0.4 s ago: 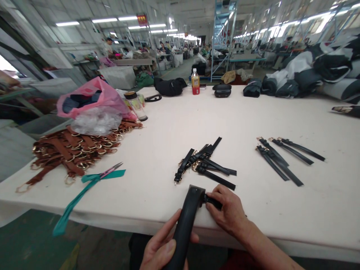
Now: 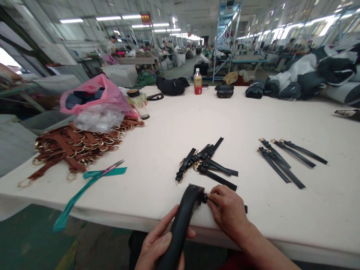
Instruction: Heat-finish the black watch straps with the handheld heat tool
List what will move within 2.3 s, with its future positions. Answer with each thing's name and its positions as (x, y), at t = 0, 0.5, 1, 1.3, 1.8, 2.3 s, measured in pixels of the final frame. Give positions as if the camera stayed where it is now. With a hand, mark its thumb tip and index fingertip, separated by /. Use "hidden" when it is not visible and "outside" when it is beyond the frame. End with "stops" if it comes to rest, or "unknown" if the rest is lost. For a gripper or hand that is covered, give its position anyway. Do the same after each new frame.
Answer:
black handheld heat tool: (181, 227) (179, 232) (177, 233) (177, 234) stops
right hand: (211, 201)/(208, 202) (209, 199)/(208, 203) (210, 203)/(207, 202) (209, 200)/(207, 202) (210, 198)/(210, 201) (211, 188)/(211, 195)

